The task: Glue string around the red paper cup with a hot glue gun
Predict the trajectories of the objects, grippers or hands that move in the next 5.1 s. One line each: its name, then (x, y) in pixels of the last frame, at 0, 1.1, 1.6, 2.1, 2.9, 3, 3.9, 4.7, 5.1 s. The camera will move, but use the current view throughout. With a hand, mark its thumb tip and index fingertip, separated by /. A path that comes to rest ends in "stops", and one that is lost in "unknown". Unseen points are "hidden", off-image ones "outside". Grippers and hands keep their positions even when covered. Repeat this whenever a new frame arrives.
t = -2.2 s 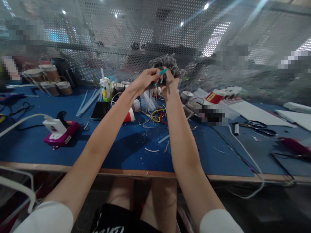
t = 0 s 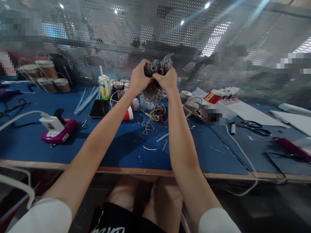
tangled gray string bundle: (155, 76) (152, 74) (157, 75) (164, 75) (158, 81) (158, 81) (161, 78) (159, 82) (165, 83)
left hand: (152, 79)/(152, 66) (139, 72)/(138, 66) unknown
right hand: (154, 73)/(159, 68) (165, 75)/(175, 62) (161, 79)/(164, 69) (166, 70)/(173, 66) (168, 65)/(166, 69) (163, 67)/(167, 68) (162, 75)/(173, 63) (160, 81)/(167, 64) (164, 80)/(172, 65)

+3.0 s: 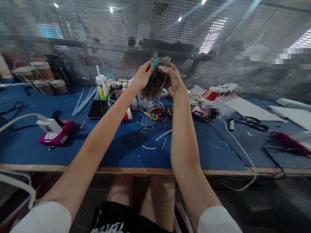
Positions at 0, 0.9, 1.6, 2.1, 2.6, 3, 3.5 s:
tangled gray string bundle: (156, 80) (158, 77) (157, 80) (163, 81) (164, 79) (168, 80) (172, 87)
left hand: (156, 67)/(152, 72) (152, 67)/(147, 73) (151, 69)/(146, 75) (159, 64)/(156, 71) (155, 70)/(146, 68) (150, 76)/(148, 73) unknown
right hand: (160, 65)/(164, 66) (159, 73)/(170, 61) (158, 79)/(164, 62) (162, 78)/(169, 63) (164, 74)/(173, 62) (167, 76)/(177, 64) (172, 80)/(184, 70)

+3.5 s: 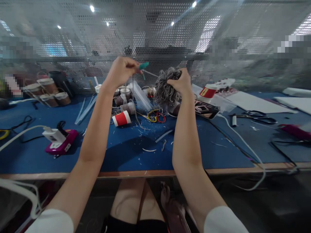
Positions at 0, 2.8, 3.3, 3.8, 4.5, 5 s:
tangled gray string bundle: (168, 89) hidden (161, 73) (153, 76) (153, 78) (147, 82)

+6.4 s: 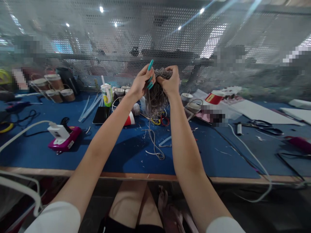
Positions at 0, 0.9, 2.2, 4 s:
tangled gray string bundle: (157, 91) (149, 103) (171, 90) (153, 82)
left hand: (149, 67)/(152, 72) (123, 54)/(130, 59) (125, 89)/(120, 93) unknown
right hand: (156, 78)/(163, 71) (145, 93)/(149, 86) (172, 76)/(179, 71) (152, 75)/(157, 58)

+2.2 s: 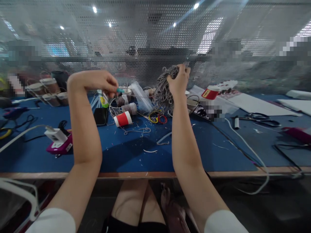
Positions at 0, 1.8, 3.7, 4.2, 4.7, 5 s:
tangled gray string bundle: (166, 88) (147, 81) (140, 79) stops
right hand: (166, 74)/(172, 68) (146, 74)/(149, 56) (144, 73)/(146, 67) (144, 68)/(147, 65) (144, 70)/(146, 61) (146, 69)/(150, 61)

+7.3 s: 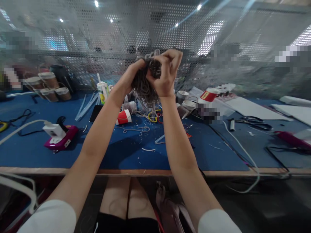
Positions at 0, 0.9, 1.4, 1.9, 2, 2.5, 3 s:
tangled gray string bundle: (147, 78) (144, 74) (147, 71) (154, 65) (152, 67) (161, 77) (159, 87)
left hand: (146, 63)/(146, 66) (144, 68)/(139, 55) (141, 70)/(135, 58) (146, 61)/(144, 60) (146, 61)/(144, 62) (131, 52)/(135, 49) (151, 70)/(145, 73)
right hand: (148, 68)/(149, 57) (152, 67)/(158, 47) (162, 62)/(174, 50) (169, 52)/(163, 47) (168, 50)/(162, 46) (163, 67)/(169, 60) (159, 75)/(161, 71)

